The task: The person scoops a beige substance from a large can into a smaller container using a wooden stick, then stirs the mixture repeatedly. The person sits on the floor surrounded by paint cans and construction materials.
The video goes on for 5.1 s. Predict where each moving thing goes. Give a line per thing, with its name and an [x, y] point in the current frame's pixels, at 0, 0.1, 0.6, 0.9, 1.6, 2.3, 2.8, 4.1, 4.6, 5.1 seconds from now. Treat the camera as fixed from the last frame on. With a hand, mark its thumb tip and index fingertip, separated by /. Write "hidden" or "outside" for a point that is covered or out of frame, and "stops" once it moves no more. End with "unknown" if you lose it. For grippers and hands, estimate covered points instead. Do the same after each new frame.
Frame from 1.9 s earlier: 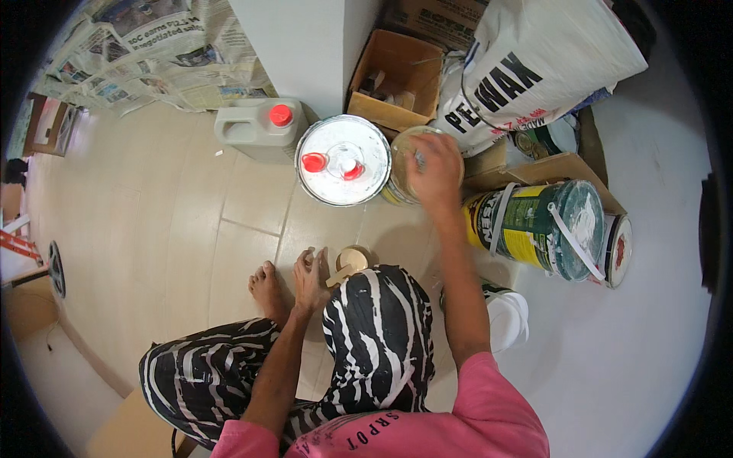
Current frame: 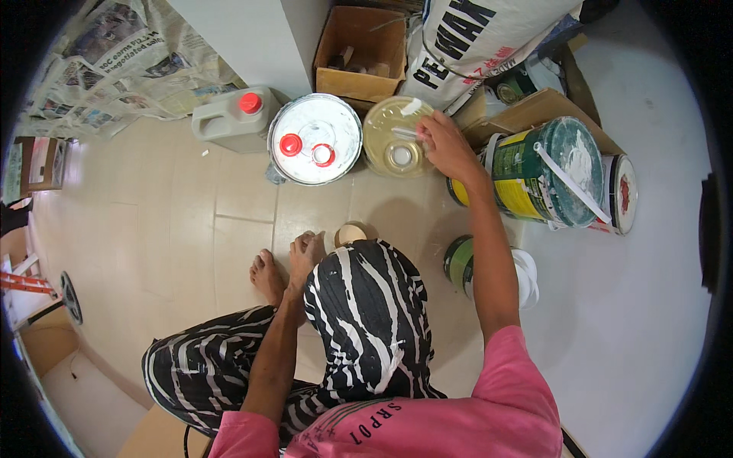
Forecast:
small yellow tub of beige paste: [350, 235] [350, 235] [350, 235] [350, 235] [360, 242] [369, 249] [371, 248] [301, 238] [304, 237] [298, 233]
wooden stirring stick: [336, 258] [336, 258] [336, 258] [336, 258] [336, 258] [336, 258] [336, 258] [294, 249] [296, 248] [290, 244]
gold-topped metal can: [400, 135] [409, 141] [408, 142] [406, 135] [320, 143] [332, 146] [329, 147] [297, 193] [276, 208] [268, 213]
green paint can with white lid: [315, 139] [315, 139] [315, 142] [326, 128] [431, 139] [416, 146] stops
red screw cap: [291, 144] [291, 144] [290, 146] [301, 135] [399, 128] hidden hidden [398, 122] stops
red and white spout insert: [323, 155] [323, 155] [322, 157] [331, 147] [404, 148] [394, 149] [386, 150] stops
left hand: [321, 252]/[314, 230] [313, 249]/[305, 227] [282, 176]/[275, 167] [298, 169]/[287, 159] [394, 150]/[388, 139] [361, 274]/[351, 240] [373, 268]/[354, 234] [314, 245]/[277, 237] [316, 249]/[284, 233] [310, 244]/[280, 229]
right hand: [424, 137]/[423, 132] [433, 143]/[431, 137] [431, 137]/[433, 133] [416, 135]/[419, 137] [483, 156]/[472, 158] [367, 140]/[348, 134] [354, 134]/[347, 127] [316, 191]/[325, 181] [297, 202]/[298, 195] [288, 209]/[286, 201]

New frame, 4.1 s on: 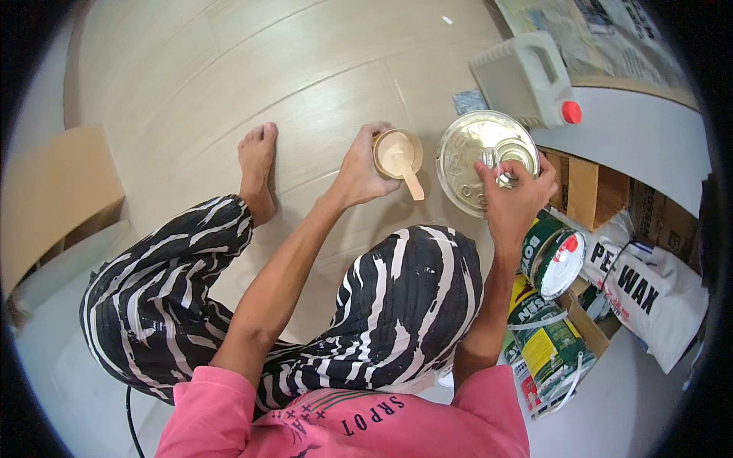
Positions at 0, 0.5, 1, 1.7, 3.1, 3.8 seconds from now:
small yellow tub of beige paste: [397, 153] [392, 150] [391, 140] [394, 138] [400, 133] [402, 133]
wooden stirring stick: [410, 179] [403, 171] [403, 160] [406, 159] [412, 151] [413, 151]
gold-topped metal can: [487, 161] [453, 140] [429, 122] [416, 114] [401, 116] [402, 118]
left hand: [403, 177]/[384, 127] [392, 175]/[388, 127] [392, 164]/[388, 120] [398, 163]/[393, 119] [412, 150]/[400, 111] [412, 149]/[401, 112]
right hand: [480, 168]/[498, 176] [460, 151]/[474, 154] [442, 138]/[453, 134] [436, 136]/[444, 128] [438, 131]/[444, 128] [439, 131]/[449, 129]

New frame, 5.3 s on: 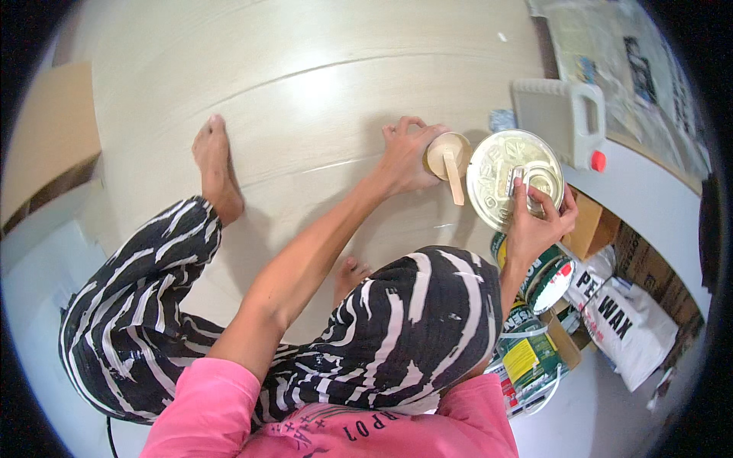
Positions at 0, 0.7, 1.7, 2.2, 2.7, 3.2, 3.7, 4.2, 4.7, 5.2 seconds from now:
small yellow tub of beige paste: [448, 156] [527, 136] hidden hidden hidden hidden hidden hidden hidden hidden
wooden stirring stick: [454, 179] [544, 177] hidden hidden hidden hidden hidden hidden hidden hidden
gold-topped metal can: [514, 179] [659, 337] [659, 337] [659, 337] [659, 337] hidden hidden hidden hidden hidden
left hand: [444, 183]/[447, 131] [517, 172]/[547, 92] unknown
right hand: [518, 184]/[528, 188] [549, 236]/[555, 206] unknown

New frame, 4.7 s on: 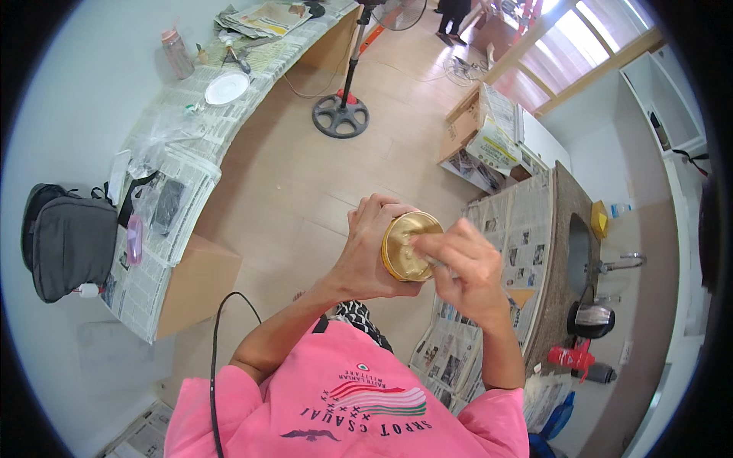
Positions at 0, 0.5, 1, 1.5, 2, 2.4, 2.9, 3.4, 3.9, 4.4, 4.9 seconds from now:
small yellow tub of beige paste: [412, 245] [443, 199] [451, 158] [448, 101] [458, 91] [485, 81] [506, 70] [513, 52] [509, 43] stops
wooden stirring stick: [421, 252] [461, 208] [469, 174] [452, 100] [466, 82] [492, 75] [512, 63] [523, 52] [517, 43] [514, 40] [511, 38]
left hand: [415, 280]/[417, 214] [450, 233]/[447, 170] [455, 189]/[452, 135] [451, 127]/[450, 83] [458, 110]/[462, 78] [488, 97]/[489, 73] [508, 82]/[509, 62] [511, 61]/[517, 45] [510, 52]/[511, 36] stops
right hand: [438, 263]/[419, 244] [467, 214]/[451, 197] [481, 178]/[469, 162] [468, 112]/[455, 93] [475, 95]/[467, 77] [500, 84]/[496, 71] [522, 74]/[516, 61] [530, 59]/[523, 47] [525, 49]/[517, 39] [521, 45]/[515, 37] [516, 45]/[512, 35]

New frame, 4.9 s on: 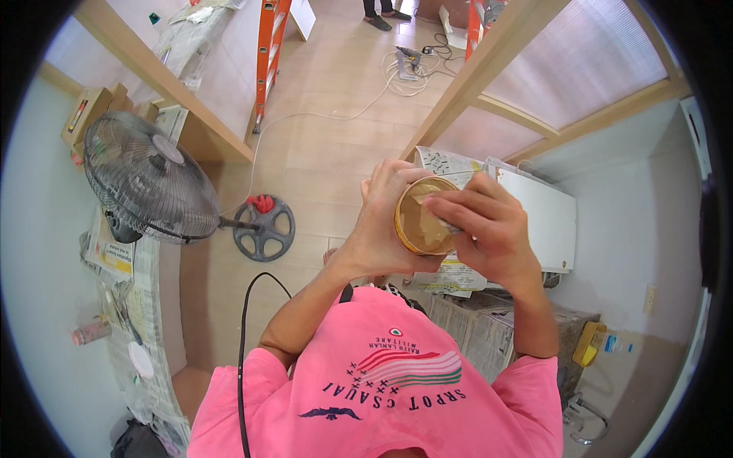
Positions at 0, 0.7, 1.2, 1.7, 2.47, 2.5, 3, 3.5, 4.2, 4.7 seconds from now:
small yellow tub of beige paste: [429, 215] [421, 209] [423, 212] [430, 219] [448, 288] [446, 291] [392, 365] [373, 431] outside outside
wooden stirring stick: [433, 213] [427, 234] [440, 230] [441, 249] [453, 317] [448, 328] [403, 378] outside outside outside
left hand: [431, 254]/[433, 176] [426, 246]/[421, 174] [430, 250]/[421, 176] [434, 258]/[429, 183] [446, 320]/[452, 254] [445, 324]/[452, 258] [388, 381]/[401, 346] [363, 436]/[386, 424] outside outside
right hand: [453, 225]/[434, 206] [443, 237]/[417, 221] [470, 234]/[450, 224] [461, 255]/[438, 243] [481, 327]/[459, 310] [474, 337]/[451, 323] [413, 390]/[407, 378] outside outside outside

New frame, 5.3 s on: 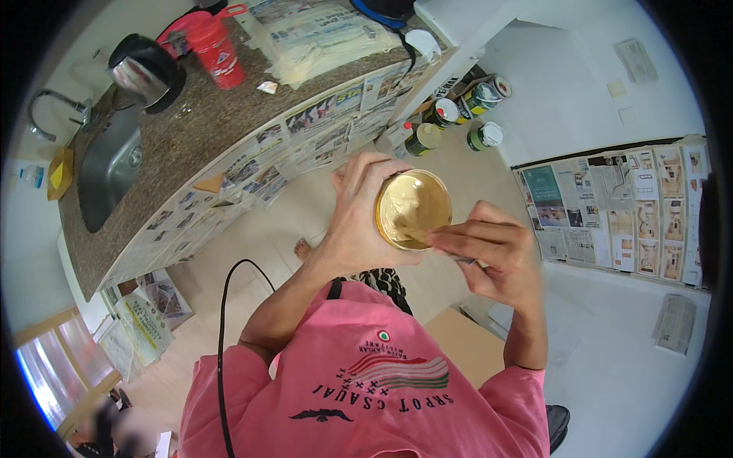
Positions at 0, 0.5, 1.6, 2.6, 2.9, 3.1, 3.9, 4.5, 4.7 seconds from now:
small yellow tub of beige paste: [413, 210] [512, 163] [535, 97] [560, 122] [561, 128] [563, 128] [558, 127] [546, 130] [543, 132]
wooden stirring stick: [421, 237] [531, 162] [539, 85] [571, 119] [572, 124] [574, 133] [565, 118] [560, 121] [555, 139]
left hand: [416, 247]/[409, 167] [514, 192]/[511, 133] [540, 117]/[527, 79] [565, 131]/[556, 112] [565, 137]/[558, 118] [566, 138]/[561, 118] [562, 137]/[554, 115] [551, 144]/[542, 115] [548, 146]/[539, 116]
right hand: [458, 258]/[432, 235] [550, 176]/[537, 155] [548, 85]/[542, 83] [573, 119]/[575, 119] [582, 121]/[582, 126] [580, 129]/[582, 136] [572, 119]/[573, 119] [567, 120]/[565, 121] [565, 135]/[563, 137]

